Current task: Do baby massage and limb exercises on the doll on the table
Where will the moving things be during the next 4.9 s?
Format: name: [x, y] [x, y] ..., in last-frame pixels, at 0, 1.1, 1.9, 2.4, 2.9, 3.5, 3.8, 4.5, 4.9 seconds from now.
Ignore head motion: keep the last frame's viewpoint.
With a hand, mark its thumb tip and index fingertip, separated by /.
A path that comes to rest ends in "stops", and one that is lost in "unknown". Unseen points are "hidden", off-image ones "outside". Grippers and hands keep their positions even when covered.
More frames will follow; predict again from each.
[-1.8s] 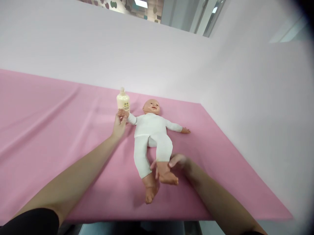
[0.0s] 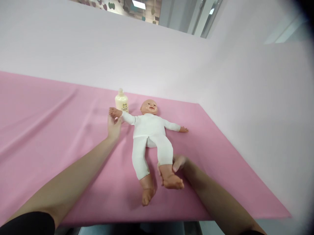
left hand: [123, 116]/[117, 112] [124, 117]/[119, 113] [140, 130]/[143, 125] [137, 126]/[136, 119] [117, 116]/[117, 113] [122, 120]/[130, 120] [126, 122]/[133, 125] unknown
right hand: [167, 164]/[162, 168] [169, 165]/[158, 168] [168, 136]/[162, 146] [165, 139]/[159, 149] [164, 176]/[161, 176] [163, 169]/[162, 175] [163, 155]/[161, 163] [176, 133]/[171, 131] [181, 131]/[178, 129]

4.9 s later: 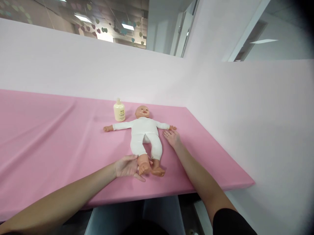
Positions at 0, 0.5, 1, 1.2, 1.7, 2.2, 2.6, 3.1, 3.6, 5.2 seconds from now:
left hand: [139, 156]/[149, 159] [137, 163]/[146, 166] [136, 163]/[143, 167] [135, 163]/[142, 167] [139, 167]/[143, 173] [131, 134]/[132, 147] [138, 123]/[141, 131] [137, 146]/[139, 151] [129, 139]/[130, 149] [131, 155]/[140, 156]
right hand: [171, 129]/[169, 128] [170, 127]/[167, 126] [171, 124]/[168, 124] [171, 123]/[169, 123] [169, 122]/[169, 120] [158, 123]/[162, 117] [154, 129]/[150, 124] [165, 121]/[170, 117] [163, 122]/[168, 116] [169, 122]/[174, 119]

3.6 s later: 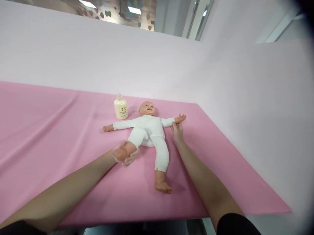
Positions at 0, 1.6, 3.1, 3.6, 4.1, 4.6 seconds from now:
left hand: [128, 145]/[130, 156] [130, 169]/[141, 168] [129, 180]/[138, 176] [121, 143]/[129, 156] [134, 132]/[139, 143] [136, 134]/[142, 143]
right hand: [171, 122]/[177, 115] [178, 122]/[183, 119] [180, 123]/[184, 120] [167, 124]/[171, 115] [158, 131]/[155, 125] [158, 131]/[154, 126]

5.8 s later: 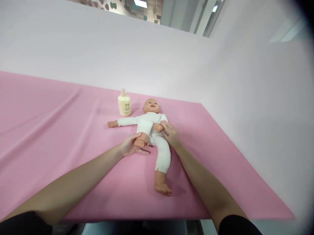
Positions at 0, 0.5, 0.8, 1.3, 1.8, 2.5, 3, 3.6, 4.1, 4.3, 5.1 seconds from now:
left hand: [141, 133]/[146, 142] [132, 172]/[143, 171] [140, 158]/[149, 160] [134, 172]/[148, 166] [130, 177]/[144, 168] [132, 173]/[149, 164] [130, 174]/[146, 170] [135, 162]/[145, 161] [130, 174]/[140, 171] [127, 169]/[135, 172] [135, 127]/[140, 141]
right hand: [162, 130]/[159, 123] [184, 122]/[187, 119] [184, 123]/[186, 119] [184, 123]/[187, 119] [184, 122]/[187, 119] [184, 122]/[187, 119] [183, 122]/[187, 119] [183, 122]/[187, 119] [183, 122]/[187, 119] [183, 122]/[188, 119] [166, 127]/[167, 120]

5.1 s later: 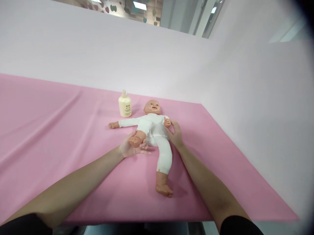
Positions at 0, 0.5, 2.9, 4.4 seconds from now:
left hand: [136, 128]/[141, 142] [139, 129]/[145, 141] [138, 131]/[142, 143] [132, 145]/[140, 153]
right hand: [167, 128]/[168, 120] [164, 130]/[160, 124] [161, 130]/[161, 125] [181, 122]/[186, 116]

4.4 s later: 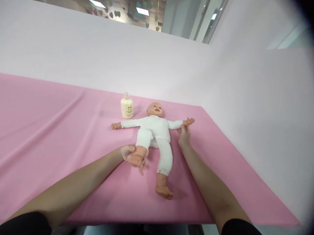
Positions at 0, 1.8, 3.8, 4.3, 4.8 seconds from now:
left hand: [134, 146]/[141, 154] [138, 144]/[142, 158] [138, 135]/[141, 147] [141, 138]/[146, 150] [143, 157]/[142, 164]
right hand: [182, 124]/[186, 118] [180, 124]/[183, 120] [173, 127]/[178, 120] [165, 133]/[164, 127] unknown

